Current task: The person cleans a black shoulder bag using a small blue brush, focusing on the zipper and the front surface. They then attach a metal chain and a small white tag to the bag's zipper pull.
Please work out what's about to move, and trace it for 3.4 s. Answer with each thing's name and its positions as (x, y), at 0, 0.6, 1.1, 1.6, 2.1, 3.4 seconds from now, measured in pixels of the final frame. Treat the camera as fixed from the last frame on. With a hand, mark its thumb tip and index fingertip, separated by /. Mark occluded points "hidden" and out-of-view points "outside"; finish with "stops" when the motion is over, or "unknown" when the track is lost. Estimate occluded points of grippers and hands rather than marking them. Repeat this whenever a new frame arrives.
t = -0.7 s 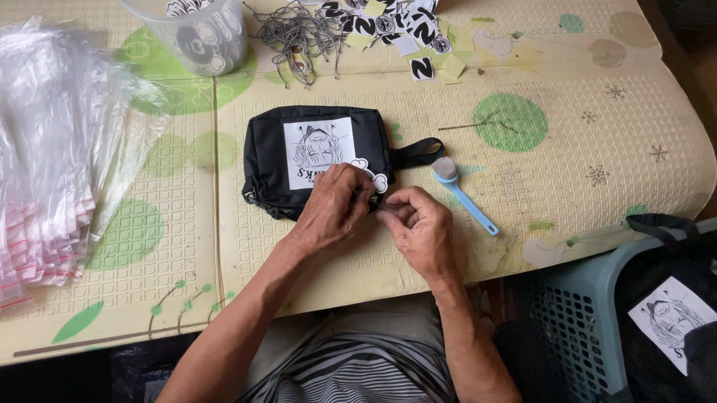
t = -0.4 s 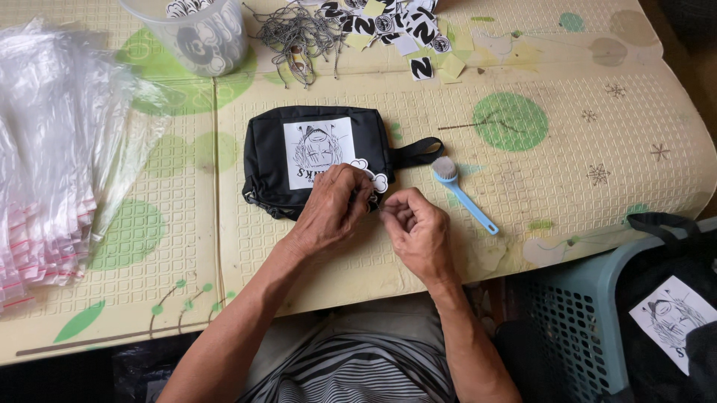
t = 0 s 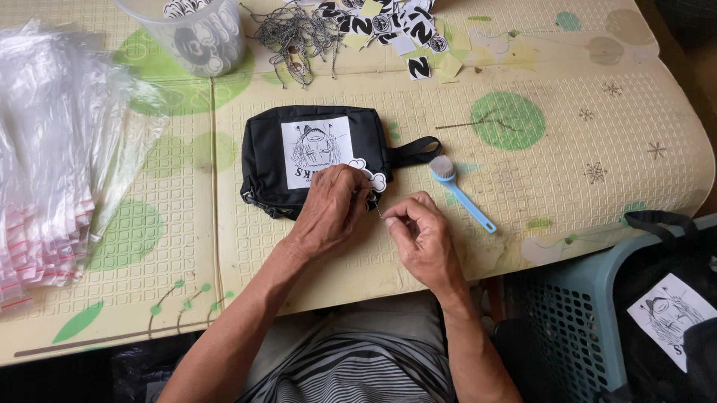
thin metal ball chain: (379, 212) (370, 191) (374, 186) (372, 187) (376, 191) (378, 209)
left hand: (367, 193)/(363, 192) (365, 193)/(363, 190) (379, 209)/(370, 192) (373, 197)/(369, 197) stops
right hand: (392, 218)/(385, 218) (370, 196)/(368, 194) (376, 190)/(374, 193) (375, 192)/(374, 194) (382, 192)/(382, 190) (392, 200)/(371, 212)

